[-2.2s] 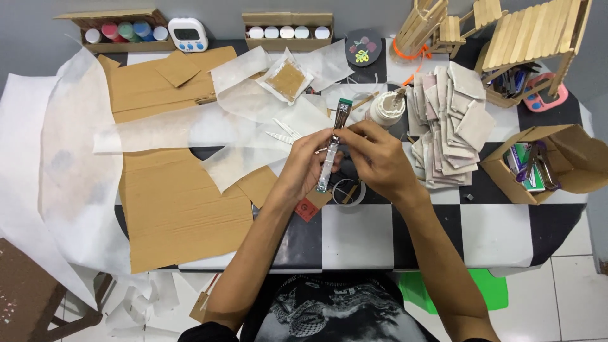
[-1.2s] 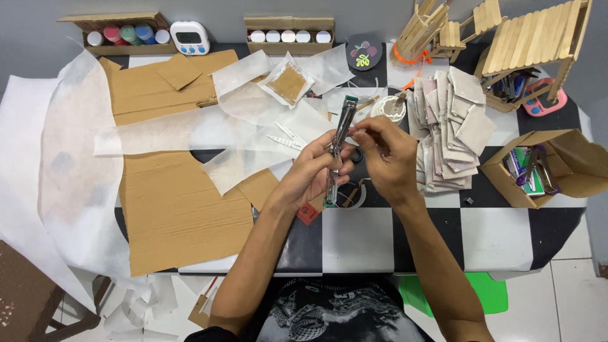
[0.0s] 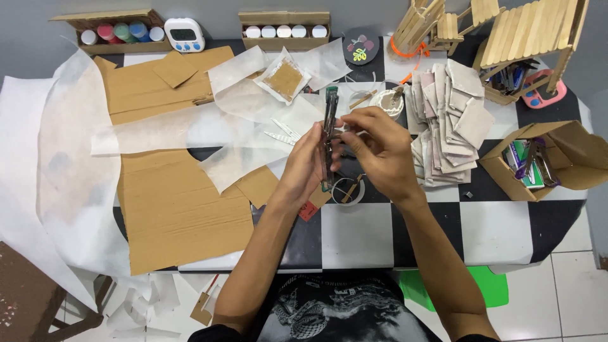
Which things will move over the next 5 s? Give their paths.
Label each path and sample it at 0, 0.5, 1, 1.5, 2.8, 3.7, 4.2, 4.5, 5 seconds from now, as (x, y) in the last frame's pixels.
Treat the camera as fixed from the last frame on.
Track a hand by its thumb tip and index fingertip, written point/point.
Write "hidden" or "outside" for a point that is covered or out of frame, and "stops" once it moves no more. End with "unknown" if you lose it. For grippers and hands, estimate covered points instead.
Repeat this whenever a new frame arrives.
green and silver stapler: (329, 138) (327, 136) (318, 138) (326, 137) (318, 121) stops
left hand: (320, 125)/(344, 123) (319, 125)/(335, 121) (306, 123)/(321, 119) (315, 125)/(332, 124) (314, 128)/(327, 125) (314, 130)/(327, 128) stops
right hand: (345, 129)/(343, 119) (348, 125)/(341, 126) (328, 144)/(322, 144) (333, 138)/(331, 129) (319, 137)/(325, 133) (323, 136)/(327, 133) stops

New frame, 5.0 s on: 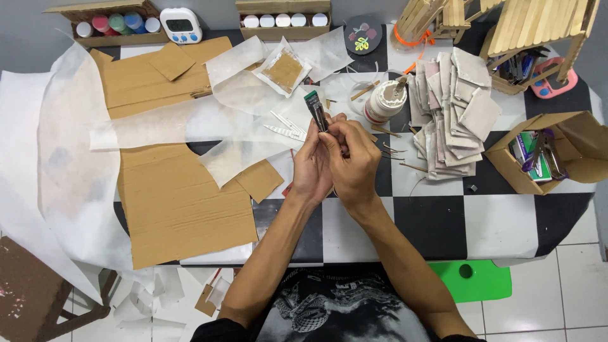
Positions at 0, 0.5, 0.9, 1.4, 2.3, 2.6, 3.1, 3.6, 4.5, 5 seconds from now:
left hand: (314, 124)/(329, 124) (316, 127)/(326, 126) (314, 127)/(327, 126) (308, 129)/(320, 125) (311, 132)/(322, 128) (309, 131)/(321, 126) (318, 121)/(322, 105) (305, 116)/(319, 111) stops
right hand: (322, 129)/(329, 129) (322, 130)/(328, 130) (326, 129)/(331, 128) (322, 132)/(322, 128) (321, 137)/(325, 133) (320, 136)/(322, 129) (333, 123)/(332, 117) (337, 124)/(329, 115) (334, 126)/(328, 118) (333, 126)/(327, 120)

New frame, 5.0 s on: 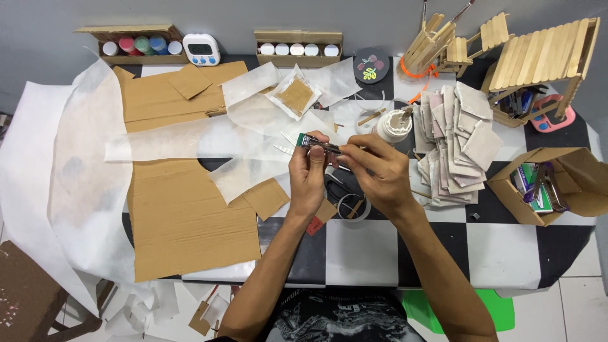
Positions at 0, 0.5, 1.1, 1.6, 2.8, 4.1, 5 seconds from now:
green and silver stapler: (323, 145) (330, 150) (333, 153) (336, 155) stops
left hand: (316, 144)/(329, 138) (319, 146)/(333, 144) (320, 146)/(334, 145) (322, 147)/(336, 148) (322, 149)/(336, 151) (333, 157)/(341, 155) (335, 158)/(342, 152)
right hand: (343, 152)/(338, 146) (343, 153)/(340, 147) (339, 160)/(342, 150) (347, 158)/(349, 156) (342, 163)/(345, 160) (343, 164)/(344, 162) (341, 166)/(337, 161)

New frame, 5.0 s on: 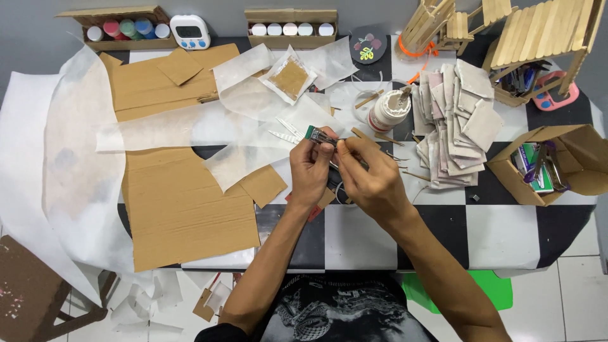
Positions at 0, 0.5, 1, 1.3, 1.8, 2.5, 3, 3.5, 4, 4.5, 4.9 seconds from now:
green and silver stapler: (329, 141) (331, 141) (336, 135) (337, 135) (334, 132) (357, 134) (362, 144) (361, 151) (362, 144) (363, 135) (375, 124)
left hand: (332, 140)/(339, 135) (321, 136)/(340, 137) (338, 138)/(337, 117) (343, 141)/(339, 120) (339, 142)/(334, 122) (348, 137)/(341, 123) (338, 140)/(348, 121) (338, 153)/(349, 139) (358, 156)/(351, 138) (359, 164)/(353, 137) (363, 153)/(359, 125)
right hand: (338, 149)/(333, 144) (341, 153)/(345, 136) (340, 145)/(345, 140) (339, 148)/(343, 142) (338, 150)/(343, 142) (373, 134)/(378, 103) (364, 147)/(383, 100) (359, 150)/(373, 119) (360, 146)/(370, 119) (357, 140)/(364, 135) (368, 144)/(373, 147)

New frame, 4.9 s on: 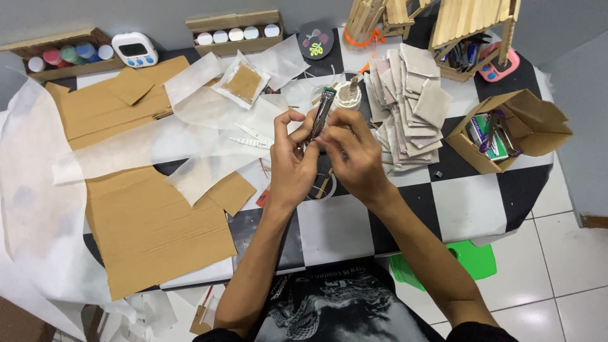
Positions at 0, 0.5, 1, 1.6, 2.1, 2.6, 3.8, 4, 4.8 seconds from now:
green and silver stapler: (320, 117) (362, 111) (376, 114) (393, 119) (406, 122) (393, 119) (391, 125) (407, 130) (403, 132)
small strip of staples: (438, 174) (438, 174) (438, 174) (425, 160) (413, 147) (402, 138) (395, 143) hidden hidden
left hand: (315, 147)/(305, 120) (361, 133)/(361, 114) (392, 130)/(396, 119) (416, 137)/(405, 128) (424, 147)/(415, 138) (404, 140)/(399, 134) (404, 143)/(398, 135) (414, 145)/(412, 139) (415, 135)/(413, 137)
right hand: (318, 137)/(323, 140) (395, 123)/(385, 118) (400, 122)/(378, 135) (445, 178)/(445, 170) (426, 143)/(414, 142) (414, 132)/(400, 134) (404, 140)/(392, 140) (415, 137)/(401, 154) (502, 129)/(494, 124)

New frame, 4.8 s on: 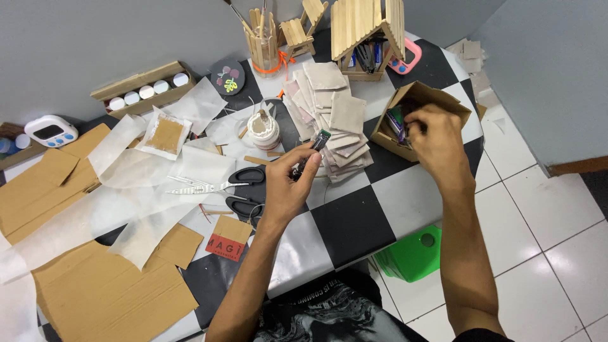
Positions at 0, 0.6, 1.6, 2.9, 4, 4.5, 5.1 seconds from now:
purple and silver stapler: (407, 116) (408, 120) (378, 136) (380, 175) stops
open brown cardboard box: (418, 119) (420, 120) (417, 117) (411, 113) (404, 107) (407, 104) (409, 106)
green and white staple box: (397, 123) (397, 123) (397, 123) (398, 118) (379, 116) stops
right hand: (412, 122)/(404, 119) (395, 133)/(415, 123) (381, 143)/(390, 141) (406, 131)/(411, 121) (420, 108)/(406, 101) (396, 121)/(401, 112) (398, 120)/(402, 112)

